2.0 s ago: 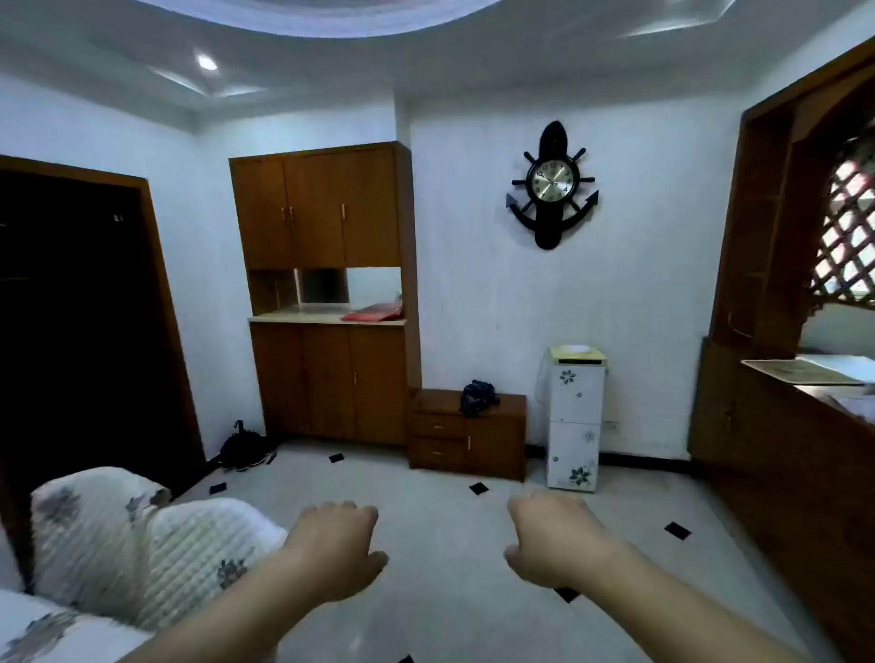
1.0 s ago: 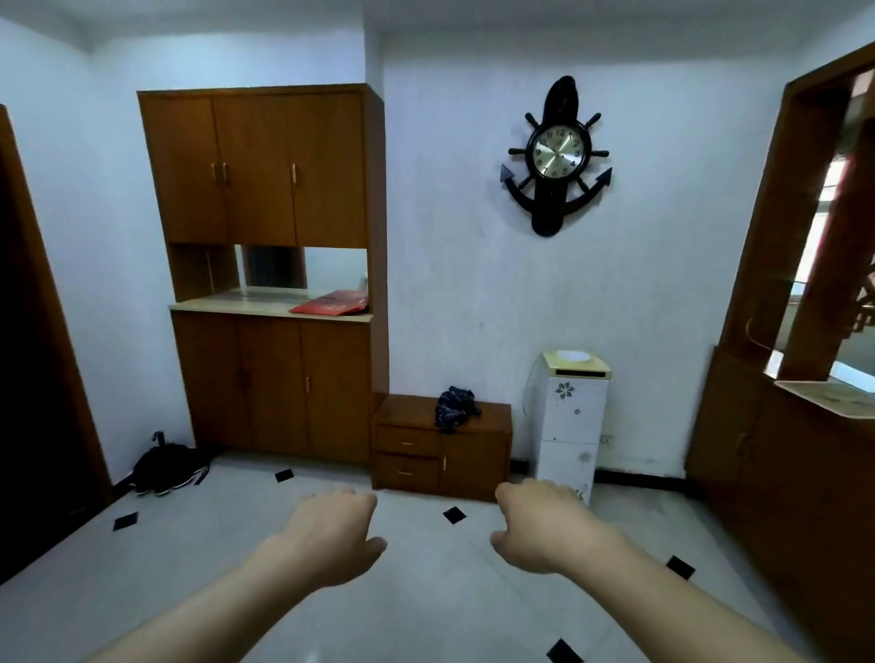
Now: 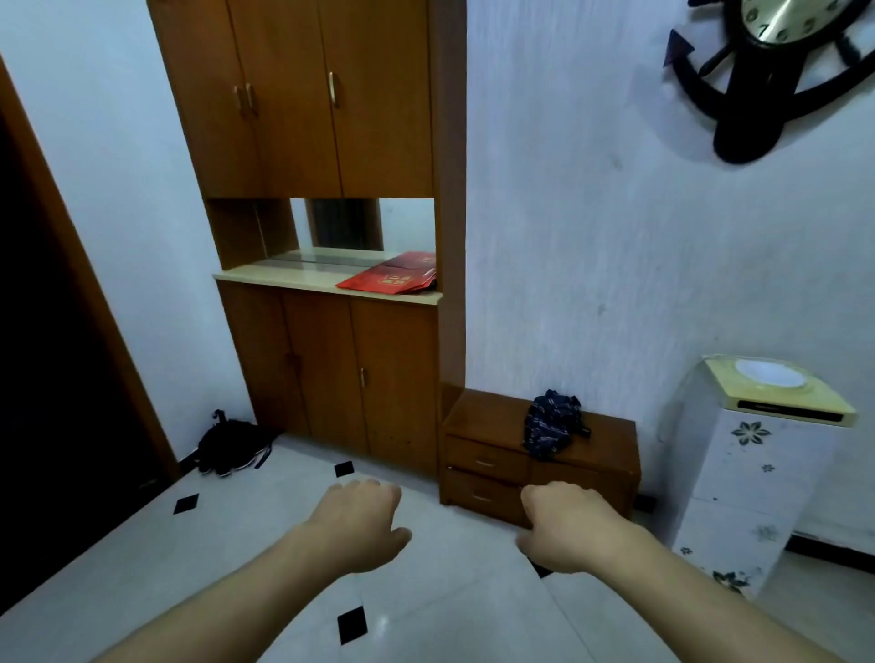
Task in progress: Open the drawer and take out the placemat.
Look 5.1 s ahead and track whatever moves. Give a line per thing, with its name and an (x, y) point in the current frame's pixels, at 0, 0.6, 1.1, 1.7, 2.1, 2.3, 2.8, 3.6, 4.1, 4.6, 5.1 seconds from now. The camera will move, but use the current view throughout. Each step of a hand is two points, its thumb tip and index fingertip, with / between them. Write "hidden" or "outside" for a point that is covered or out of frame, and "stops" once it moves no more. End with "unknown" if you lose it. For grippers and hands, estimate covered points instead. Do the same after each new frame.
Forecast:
wooden drawer with brass handle: (483, 496) (483, 496) (483, 496) (483, 496) (483, 496) (484, 490) (481, 486) (471, 482) (467, 471) stops
wildflower placemat printed BEAUTIFUL: hidden hidden hidden hidden hidden hidden (477, 473) (477, 473) (475, 487) stops
left hand: (413, 524)/(389, 507) (441, 386)/(433, 381) (458, 375)/(454, 373) (455, 414)/(454, 409) (469, 470)/(470, 459) (471, 483)/(471, 470) (471, 487)/(471, 480) (463, 511)/(461, 504) (461, 508)/(465, 500) (464, 514)/(470, 507) (466, 520)/(478, 514)
right hand: (521, 531)/(526, 524) (493, 394)/(500, 395) (488, 377)/(495, 377) (473, 417)/(481, 419) (487, 473)/(492, 470) (489, 486)/(496, 479) (489, 488)/(496, 488) (485, 505)/(492, 508) (487, 507)/(503, 511) (485, 511)/(503, 515) (479, 518)/(497, 517)

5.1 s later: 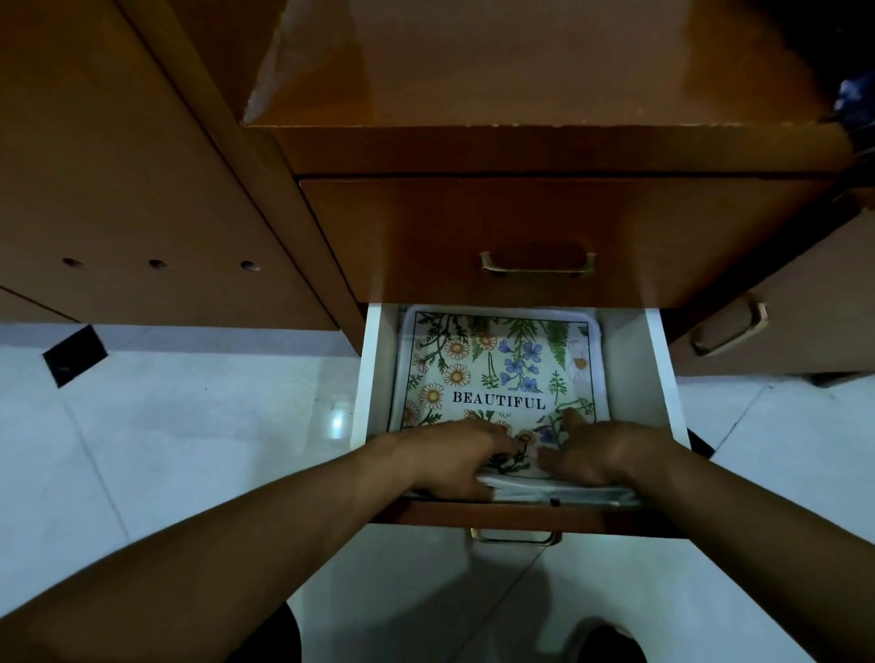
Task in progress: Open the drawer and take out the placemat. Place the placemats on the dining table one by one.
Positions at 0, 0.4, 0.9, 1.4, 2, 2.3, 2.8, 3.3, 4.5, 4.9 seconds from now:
wildflower placemat printed BEAUTIFUL: (499, 401) (491, 401) (502, 398) (550, 367) (536, 392) (534, 381) hidden hidden hidden hidden
left hand: (493, 489)/(521, 441) (491, 488)/(510, 444) (490, 489)/(504, 419) (464, 364)/(483, 405) (447, 404)/(452, 415) (446, 387)/(444, 402) unknown
right hand: (526, 451)/(563, 407) (532, 426)/(581, 399) (585, 414)/(581, 419) (680, 353)/(650, 357) (648, 366)/(640, 400) (609, 350)/(626, 375) outside unknown

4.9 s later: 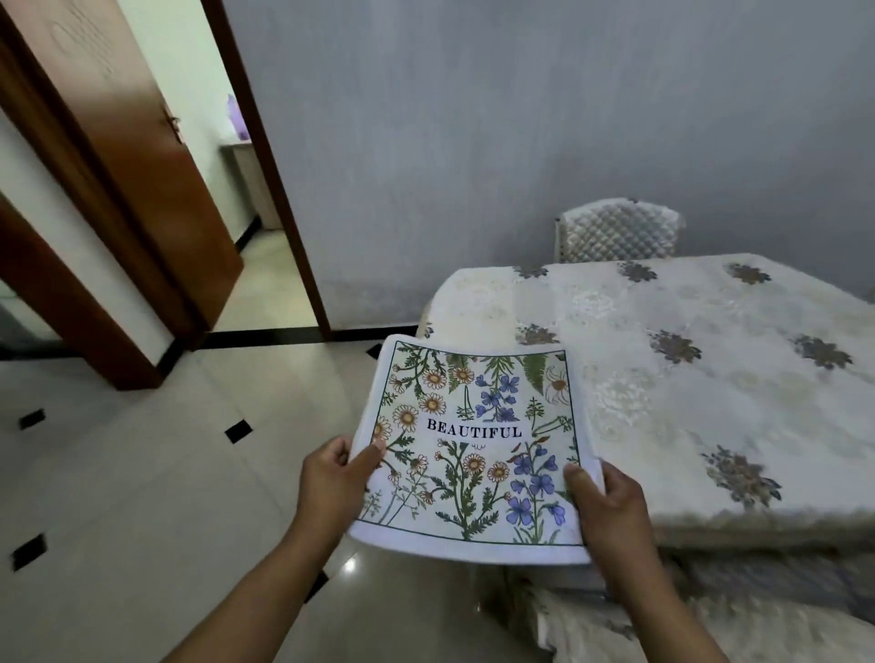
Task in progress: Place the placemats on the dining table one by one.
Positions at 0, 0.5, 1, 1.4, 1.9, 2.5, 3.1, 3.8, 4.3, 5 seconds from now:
wildflower placemat printed BEAUTIFUL: (474, 437) (371, 304) (462, 279) (495, 301) (485, 314) (476, 294) (471, 299) (520, 314) (566, 431) (682, 507)
left hand: (380, 443)/(371, 463) (322, 321)/(318, 329) (427, 278)/(419, 283) (471, 290)/(459, 289) (464, 308)/(463, 302) (463, 297)/(466, 292) (458, 297)/(455, 293) (506, 302)/(505, 298) (538, 387)/(535, 386) (596, 466)/(596, 455)
right hand: (568, 472)/(558, 481) (445, 344)/(438, 353) (503, 335)/(495, 341) (507, 359)/(495, 366) (475, 367)/(474, 379) (463, 344)/(487, 343) (470, 354)/(469, 352) (519, 411)/(518, 396) (582, 566)/(582, 549) outside/(775, 647)

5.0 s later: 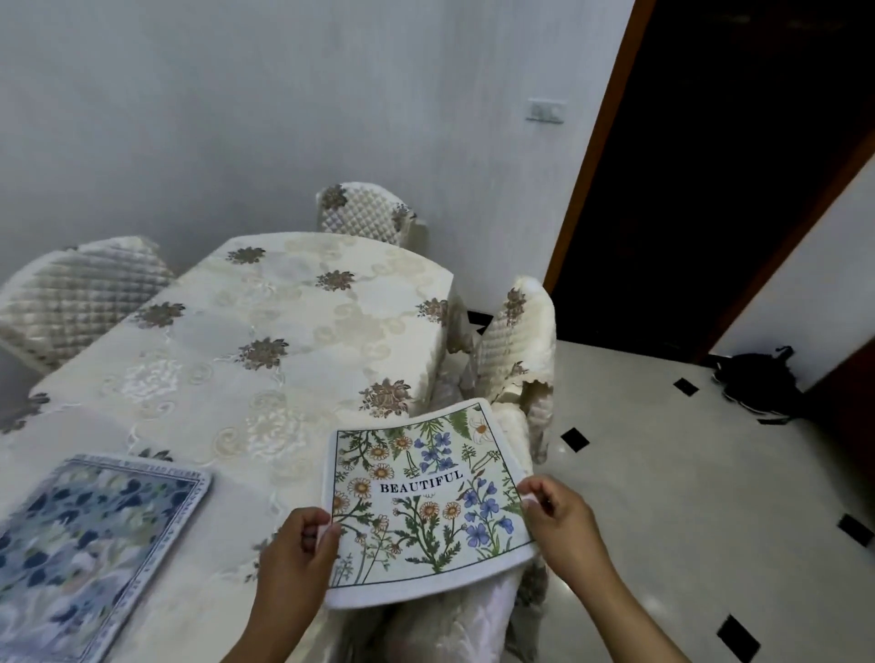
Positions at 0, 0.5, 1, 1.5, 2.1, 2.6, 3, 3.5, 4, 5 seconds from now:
wildflower placemat printed BEAUTIFUL: (421, 491) (502, 415) (482, 369) (450, 318) (394, 315) (385, 333) (387, 327) (380, 322) stops
left hand: (339, 530)/(331, 526) (460, 459)/(456, 451) (485, 405)/(474, 403) (452, 338)/(447, 334) (406, 318)/(404, 314) (404, 344)/(395, 345) (415, 345)/(402, 345) (443, 431)/(436, 436) (435, 612)/(409, 632) outside
right hand: (525, 500)/(515, 492) (597, 404)/(593, 397) (555, 328)/(553, 323) (507, 280)/(503, 275) (436, 271)/(434, 272) (427, 295)/(422, 287) (430, 295)/(426, 289) (438, 315)/(437, 310) (432, 469)/(417, 463) outside

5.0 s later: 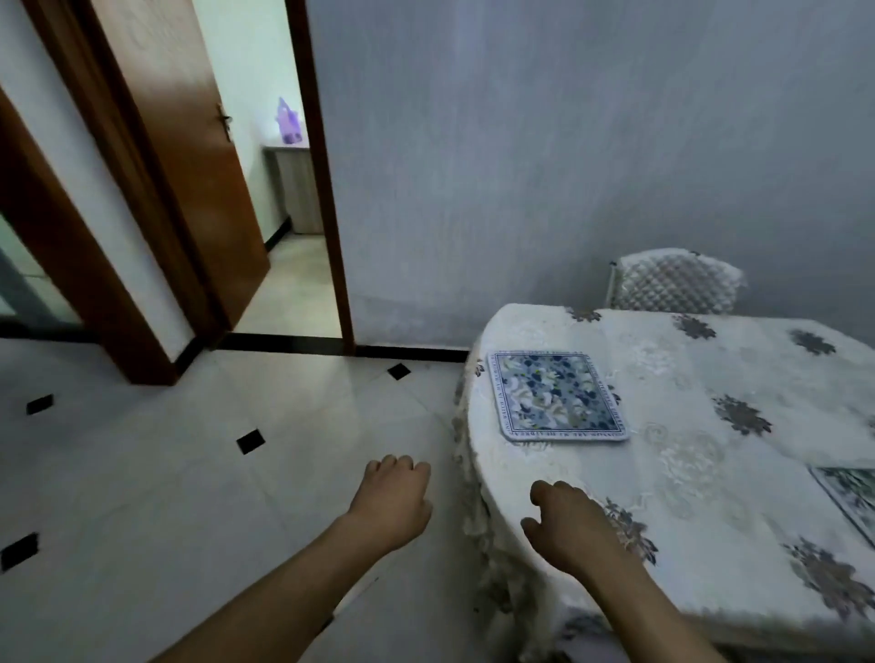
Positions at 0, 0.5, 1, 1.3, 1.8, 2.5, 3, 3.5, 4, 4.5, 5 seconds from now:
blue floral placemat with lettered border: (554, 394) (554, 394) (554, 394) (546, 396) (547, 393) (593, 407) (686, 531) (741, 576) (823, 605) (785, 553) (731, 527)
left hand: (427, 492)/(419, 479) (483, 412)/(478, 403) (510, 363)/(509, 358) (507, 349)/(510, 341) (511, 351)/(506, 345) (554, 350)/(563, 351) (613, 477)/(619, 476) (650, 532)/(658, 533) (735, 616)/(751, 620) (717, 567)/(725, 570) (681, 563)/(681, 553)
right hand: (525, 515)/(536, 503) (556, 442)/(567, 440) (561, 418)/(571, 424) (551, 418)/(558, 434) (552, 416)/(552, 416) (624, 457)/(634, 451) (792, 629)/(796, 616) outside outside outside (823, 564)/(823, 560)

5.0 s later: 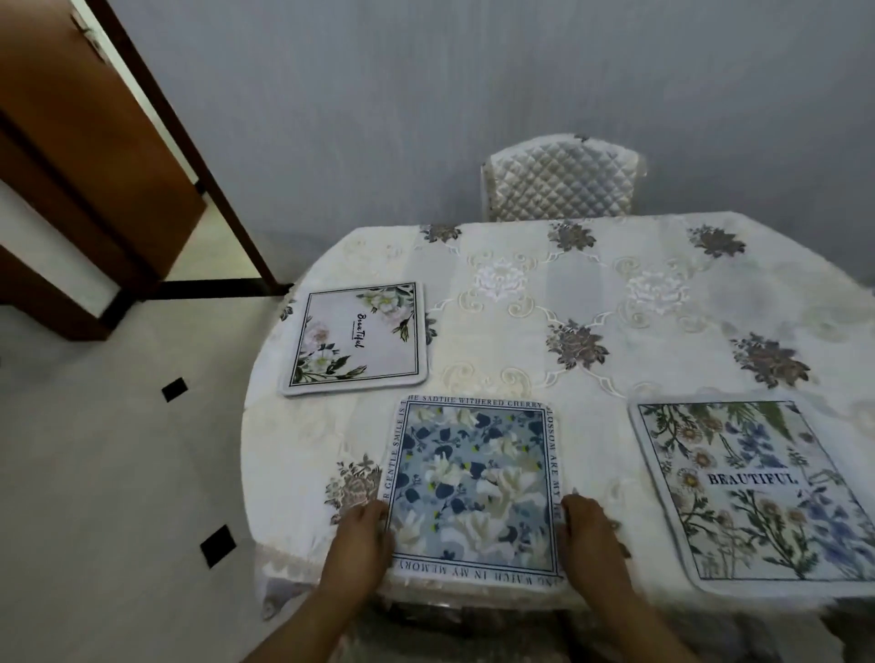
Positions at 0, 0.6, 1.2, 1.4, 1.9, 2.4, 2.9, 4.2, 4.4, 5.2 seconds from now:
left hand: (384, 532)/(390, 520) (466, 531)/(454, 487) (468, 425)/(459, 391) (468, 414)/(464, 385) (428, 427)/(420, 398) (416, 526)/(404, 482) (324, 549)/(325, 525) outside (11, 495)/(32, 470) (254, 304)/(271, 297)
right hand: (562, 525)/(563, 521) (460, 523)/(474, 484) (476, 430)/(481, 399) (473, 419)/(475, 391) (532, 430)/(541, 396) (530, 552)/(551, 508) (462, 573)/(477, 556) (104, 548)/(136, 525) (160, 489)/(182, 479) (295, 372)/(313, 371)

